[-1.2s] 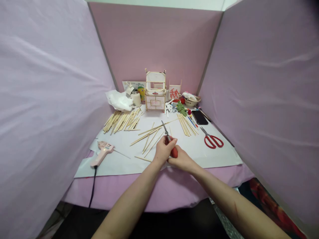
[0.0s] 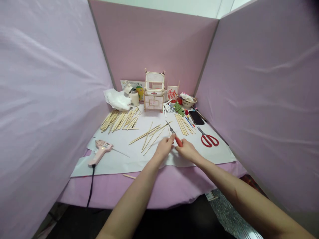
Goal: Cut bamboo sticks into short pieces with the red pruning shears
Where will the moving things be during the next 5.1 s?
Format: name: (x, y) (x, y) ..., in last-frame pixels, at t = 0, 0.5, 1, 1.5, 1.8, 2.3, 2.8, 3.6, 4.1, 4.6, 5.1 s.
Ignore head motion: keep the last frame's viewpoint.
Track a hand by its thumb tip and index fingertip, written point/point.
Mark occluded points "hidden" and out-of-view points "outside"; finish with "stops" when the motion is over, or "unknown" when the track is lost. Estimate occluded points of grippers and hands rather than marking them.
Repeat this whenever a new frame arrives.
red pruning shears: (176, 137) (181, 149) (183, 147) (182, 148) (182, 151) (183, 150) (188, 148) (194, 146) (198, 145) (199, 144) (199, 140)
bamboo stick: (166, 125) (172, 132) (179, 130) (179, 131) (172, 138) (170, 139) (161, 128) hidden hidden hidden hidden
thin bamboo offcut: hidden hidden hidden hidden hidden (179, 139) (179, 139) (179, 139) (183, 137) (144, 112) hidden
left hand: (174, 135)/(174, 143) (168, 137)/(170, 135) (170, 138)/(172, 136) (169, 139)/(173, 138) (169, 141)/(173, 141) (169, 140)/(171, 141) (163, 130)/(164, 130) (157, 145)/(158, 149) (177, 140)/(176, 140) (149, 121)/(146, 120) (175, 135)/(174, 136)
right hand: (177, 148)/(178, 147) (183, 162)/(184, 158) (186, 165)/(181, 154) (186, 166)/(181, 157) (188, 169)/(183, 164) (185, 166)/(186, 162) (188, 164)/(187, 157) (190, 161)/(190, 156) (192, 160)/(192, 154) (193, 159)/(193, 154) (194, 154)/(195, 148)

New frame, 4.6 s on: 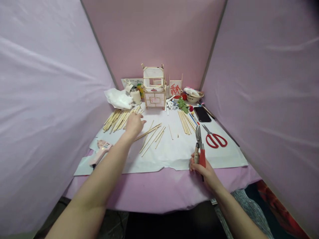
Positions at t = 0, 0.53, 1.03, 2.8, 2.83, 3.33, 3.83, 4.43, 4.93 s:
red pruning shears: (200, 146) (200, 141) (203, 140) (207, 142) (205, 143) (186, 134) stops
short bamboo piece: (160, 139) (160, 139) (160, 139) (160, 139) (160, 139) (163, 129) (171, 137) stops
left hand: (147, 120)/(144, 119) (176, 135)/(174, 135) (178, 136)/(178, 135) (153, 141)/(154, 141) (151, 140)/(151, 140) (159, 136)/(162, 136) (150, 130)/(151, 131) (169, 133)/(169, 132) (146, 141)/(147, 143)
right hand: (192, 163)/(193, 157) (194, 157)/(195, 150) (196, 153)/(198, 147) (201, 157)/(205, 146) (199, 155)/(203, 144) (186, 146)/(190, 136) stops

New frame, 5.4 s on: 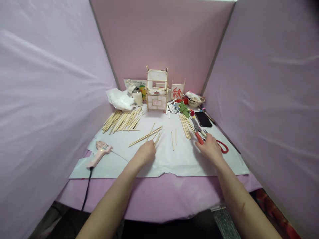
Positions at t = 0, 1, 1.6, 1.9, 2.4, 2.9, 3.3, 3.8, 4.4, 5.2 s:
red pruning shears: (199, 133) (211, 142) (205, 144) stops
bamboo stick: (157, 138) (164, 129) (164, 132) (165, 132) (166, 131) (165, 132) (166, 132) (166, 131) (160, 129) (161, 129)
left hand: (152, 147)/(153, 149) (161, 147)/(163, 148) (163, 148)/(164, 151) (162, 149)/(164, 152) (162, 148)/(166, 149) (163, 148)/(166, 149) (163, 148)/(166, 149) (162, 148)/(166, 150) (160, 145)/(163, 144) (162, 144)/(164, 144)
right hand: (198, 141)/(205, 135) (204, 144)/(214, 143) (162, 142)/(159, 139) (163, 143)/(160, 142) (163, 144)/(162, 146) (163, 143)/(162, 145) (166, 142)/(162, 140) (165, 140)/(162, 143) (159, 140)/(159, 138) (160, 140)/(159, 141)

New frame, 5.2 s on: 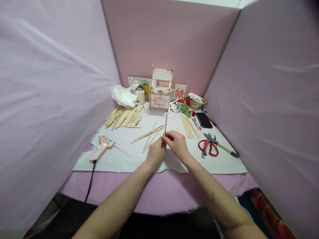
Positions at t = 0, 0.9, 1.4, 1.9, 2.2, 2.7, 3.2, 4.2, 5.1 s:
red pruning shears: (208, 141) (212, 142) (220, 139) (171, 151) (172, 148) (175, 148) (183, 143) (174, 143) (173, 142)
bamboo stick: (165, 127) (166, 129) (152, 122) (151, 126) (153, 128) (154, 125) (164, 127) (165, 126) (163, 137)
left hand: (165, 141)/(167, 142) (166, 142)/(166, 144) (161, 137)/(161, 137) (164, 138)/(162, 136) (168, 141)/(166, 141) stops
right hand: (164, 137)/(163, 138) (201, 144)/(209, 152) (220, 150)/(222, 158) (180, 173)/(178, 176) (170, 167)/(167, 147) (169, 168)/(166, 146) (192, 153)/(190, 139) (186, 151)/(184, 139) (186, 147)/(184, 145)

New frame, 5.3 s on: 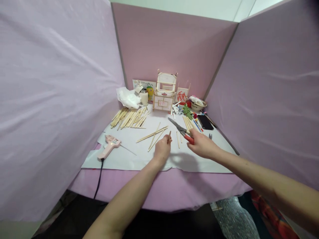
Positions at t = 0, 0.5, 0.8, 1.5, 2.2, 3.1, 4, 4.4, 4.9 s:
red pruning shears: (183, 132) (198, 143) (197, 144) (196, 146) (196, 146) (195, 146) (195, 146) (199, 135) (186, 125)
bamboo stick: (169, 137) (164, 137) (164, 137) (158, 134) (172, 136) (181, 140) stops
bamboo stick: (157, 140) (157, 140) (157, 140) (157, 140) (157, 140) (172, 135) (186, 129) (195, 127) (190, 126)
left hand: (170, 141)/(172, 140) (166, 138)/(167, 136) (167, 136)/(167, 135) (162, 135)/(162, 133) (175, 137)/(175, 139) (156, 143)/(158, 144) (173, 143)/(172, 141) (175, 145)/(177, 145) (176, 144)/(178, 143)
right hand: (190, 144)/(189, 138) (200, 152)/(202, 145) (198, 152)/(200, 144) (196, 153)/(200, 144) (196, 154)/(200, 143) (196, 153)/(200, 144) (196, 154)/(199, 144) (193, 143)/(195, 135) (179, 135)/(180, 129)

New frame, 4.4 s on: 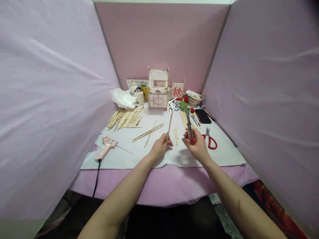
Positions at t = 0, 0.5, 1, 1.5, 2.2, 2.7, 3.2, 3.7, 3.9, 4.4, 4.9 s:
red pruning shears: (190, 130) (176, 121) (173, 124) (173, 125) (172, 126) (178, 126) (194, 136) (193, 138) (192, 139) (178, 141) (175, 141)
bamboo stick: (170, 124) (169, 123) (167, 124) (168, 123) (168, 123) (165, 124) (162, 124) (160, 125) (160, 124) (162, 124) (164, 124)
left hand: (169, 142)/(170, 142) (169, 141)/(172, 140) (168, 139)/(172, 139) (170, 140)/(172, 138) (170, 140)/(172, 138) (168, 137)/(169, 140) (164, 136)/(166, 139) (163, 136)/(166, 141) (163, 136)/(165, 140) (163, 136)/(166, 140) (164, 139)/(166, 137)
right hand: (184, 139)/(186, 131) (169, 132)/(170, 126) (167, 135)/(169, 127) (167, 134)/(169, 129) (167, 134)/(170, 129) (171, 135)/(175, 126) (189, 143)/(192, 134) (190, 146)/(192, 138) (191, 148)/(192, 138) (186, 150)/(187, 138) (184, 151)/(184, 139)

